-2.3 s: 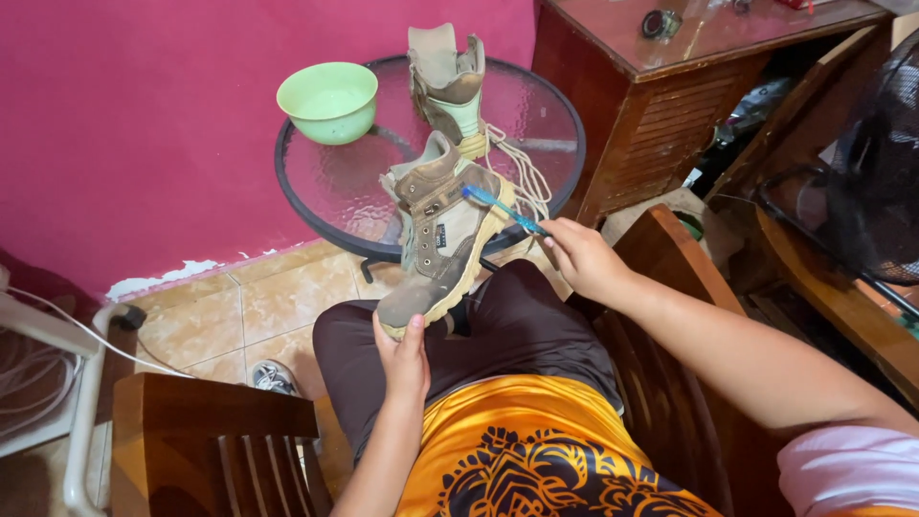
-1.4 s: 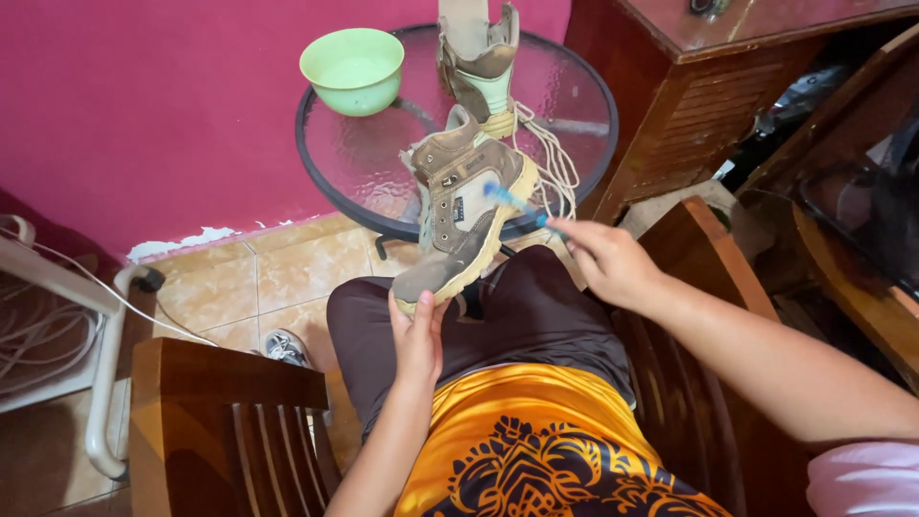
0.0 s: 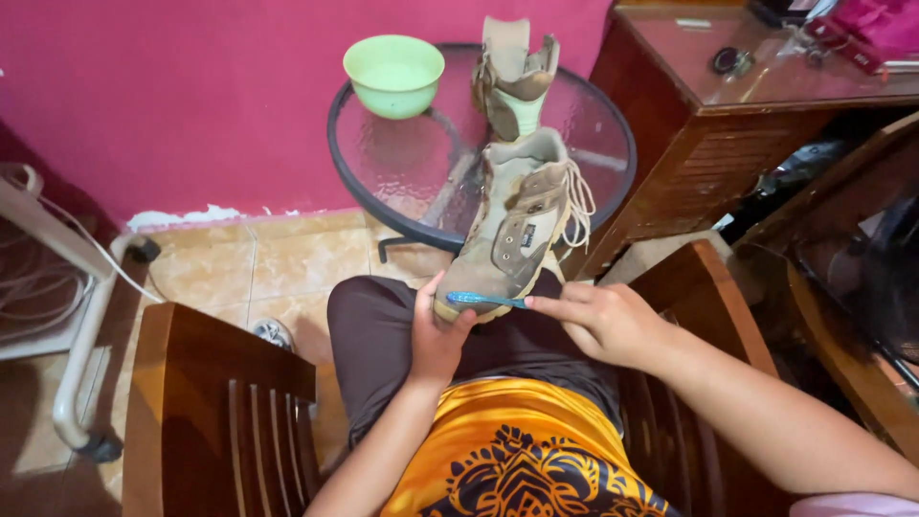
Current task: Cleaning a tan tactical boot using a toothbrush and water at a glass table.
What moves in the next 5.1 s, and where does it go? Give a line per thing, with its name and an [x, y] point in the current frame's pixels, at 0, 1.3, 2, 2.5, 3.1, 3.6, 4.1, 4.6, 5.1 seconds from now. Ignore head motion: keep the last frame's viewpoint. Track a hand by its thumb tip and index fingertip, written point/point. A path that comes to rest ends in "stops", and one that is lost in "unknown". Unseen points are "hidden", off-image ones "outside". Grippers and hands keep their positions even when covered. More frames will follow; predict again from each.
tan tactical boot: [514, 230] [487, 221] [489, 225] stops
blue toothbrush: [490, 300] [501, 288] [579, 196] [590, 182] [577, 203] [571, 209] [536, 248] [515, 266] [553, 228]
left hand: [480, 309]/[446, 271] [425, 292]/[426, 274] [460, 302]/[431, 275] [457, 299]/[429, 273] [456, 299]/[427, 273] stops
right hand: [565, 313]/[533, 305] [569, 299]/[536, 288] [619, 240]/[600, 213] [634, 235]/[616, 211] [613, 238]/[601, 220] [611, 240]/[596, 222] [589, 266]/[569, 247] [570, 282]/[552, 265] [590, 264]/[576, 244]

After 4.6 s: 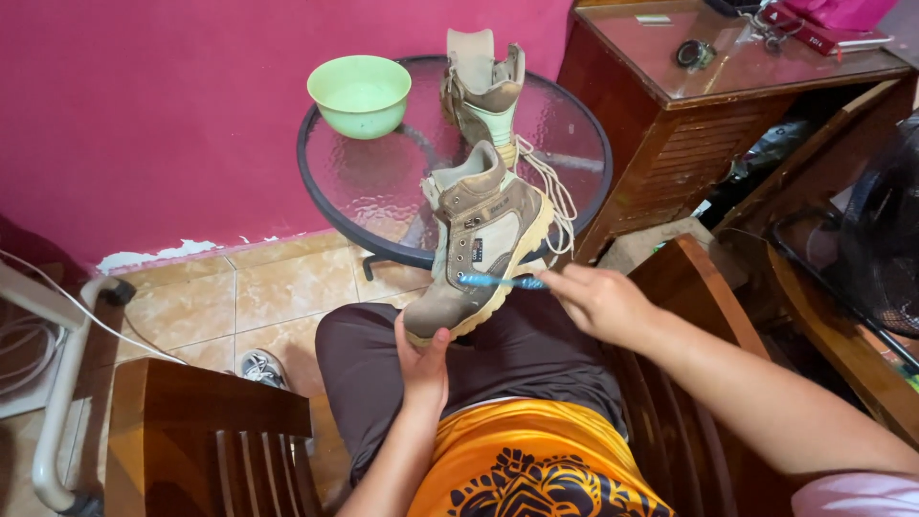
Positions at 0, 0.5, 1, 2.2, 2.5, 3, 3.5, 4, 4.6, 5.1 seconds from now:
blue toothbrush: [504, 281] [538, 239] [569, 209] [523, 253] [526, 252] [548, 226] [528, 252] [552, 226] [531, 244] [497, 290]
right hand: [561, 292]/[541, 277] [579, 271]/[563, 253] [609, 241]/[597, 226] [584, 272]/[558, 254] [581, 279]/[559, 260] [591, 258]/[575, 241] [579, 273]/[563, 256] [608, 254]/[589, 237] [600, 265]/[570, 245] [560, 301]/[541, 289]

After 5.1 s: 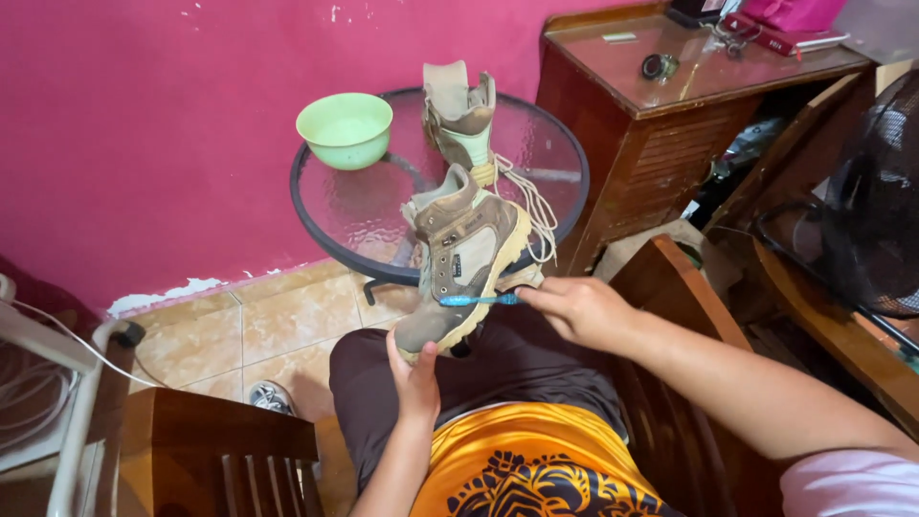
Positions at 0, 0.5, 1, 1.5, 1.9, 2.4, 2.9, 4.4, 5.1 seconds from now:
blue toothbrush: [482, 300] [489, 287] [502, 274] [521, 248] [498, 281] [486, 307] [524, 248] [515, 258] [520, 245]
right hand: [543, 306]/[524, 296] [549, 300]/[529, 289] [555, 290]/[536, 280] [574, 270]/[555, 254] [557, 286]/[531, 274] [531, 311]/[520, 299] [561, 270]/[553, 259] [569, 271]/[551, 262] [567, 266]/[552, 248]

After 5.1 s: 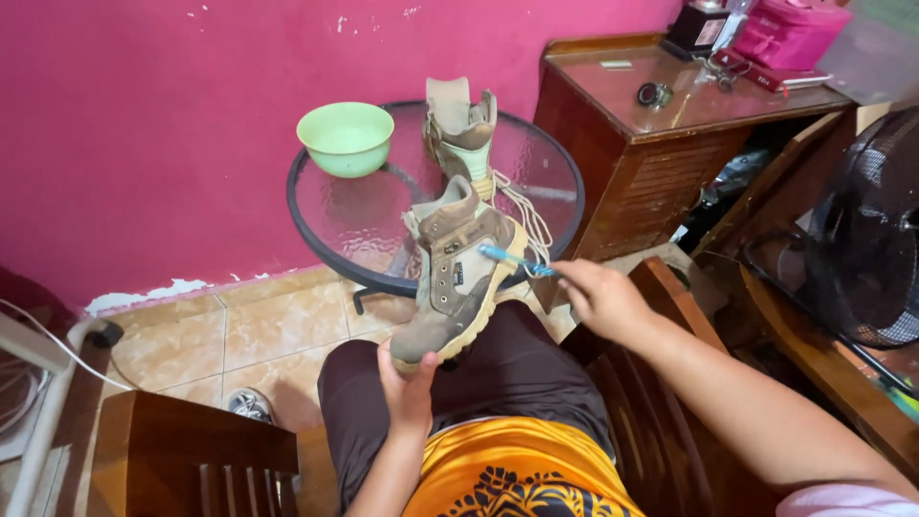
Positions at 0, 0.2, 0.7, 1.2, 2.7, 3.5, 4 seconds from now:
blue toothbrush: [518, 261] [485, 312] [506, 287] [499, 298] [540, 246] stops
right hand: [564, 284]/[550, 265] [542, 316]/[525, 308] [557, 304]/[540, 290] [555, 311]/[532, 298] [576, 268]/[566, 256] [570, 279]/[562, 265] [571, 273]/[561, 257]

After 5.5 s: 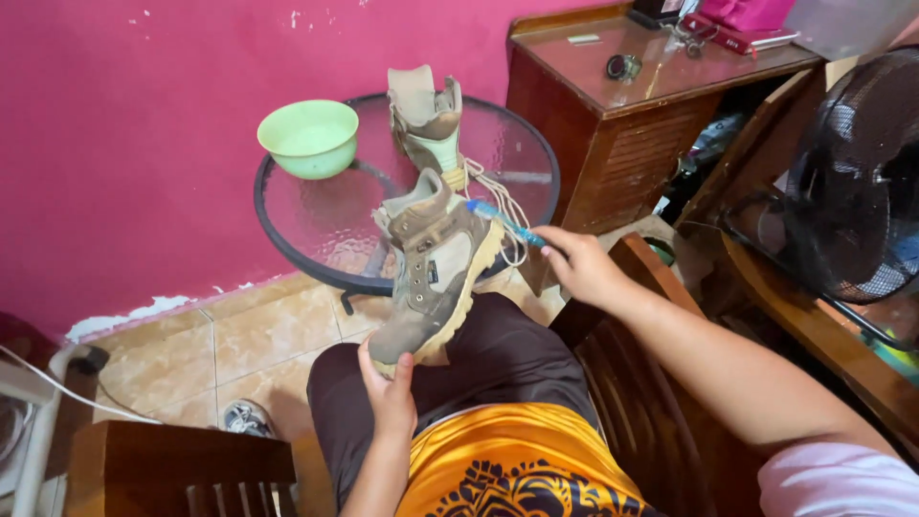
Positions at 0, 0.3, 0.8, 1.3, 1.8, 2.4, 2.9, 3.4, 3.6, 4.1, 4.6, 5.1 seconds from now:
blue toothbrush: [507, 224] [495, 247] [511, 228] [474, 297] [450, 333] [443, 358] [440, 345] [492, 283] [465, 306] [502, 251] [495, 247] [502, 234]
left hand: [405, 355]/[378, 333] [411, 351]/[380, 333] [409, 349]/[379, 333] [407, 341]/[380, 328] [412, 346]/[383, 327] [440, 361]/[395, 330] [438, 366]/[395, 332] [417, 353]/[389, 332] [406, 355]/[389, 339] [395, 353]/[383, 337] [397, 353]/[382, 337] [403, 354]/[385, 338]
right hand: [546, 249]/[527, 234] [539, 262]/[521, 247] [552, 253]/[537, 235] [530, 307]/[504, 296] [520, 344]/[496, 334] [503, 364]/[492, 364] [509, 353]/[493, 350] [546, 287]/[532, 278] [528, 310]/[513, 303] [542, 274]/[527, 261] [539, 271]/[529, 256] [537, 260]/[527, 246]

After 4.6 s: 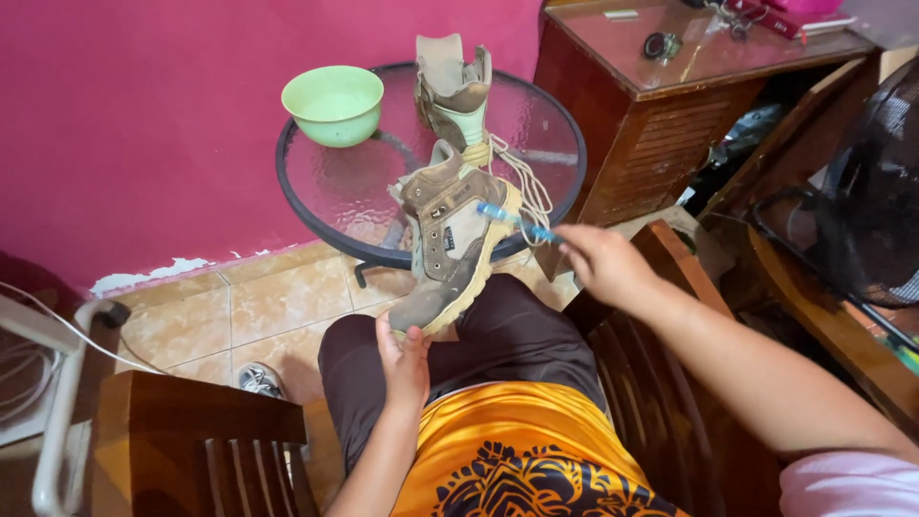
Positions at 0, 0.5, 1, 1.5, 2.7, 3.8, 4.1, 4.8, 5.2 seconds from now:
blue toothbrush: [518, 223] [527, 210] [534, 202] [532, 200] [535, 214] [496, 276] [514, 248] [496, 267] [534, 212]
left hand: [414, 323]/[399, 307] [419, 324]/[402, 308] [428, 325]/[403, 305] [425, 328]/[407, 302] [425, 321]/[403, 293] [424, 320]/[401, 294] [426, 321]/[404, 294] [426, 323]/[405, 293] [437, 325]/[410, 294]
right hand: [562, 250]/[553, 234] [561, 238]/[552, 223] [566, 233]/[555, 216] [566, 231]/[551, 216] [565, 249]/[551, 233] [547, 285]/[528, 272] [559, 268]/[547, 252] [546, 278]/[531, 268] [573, 239]/[564, 224]

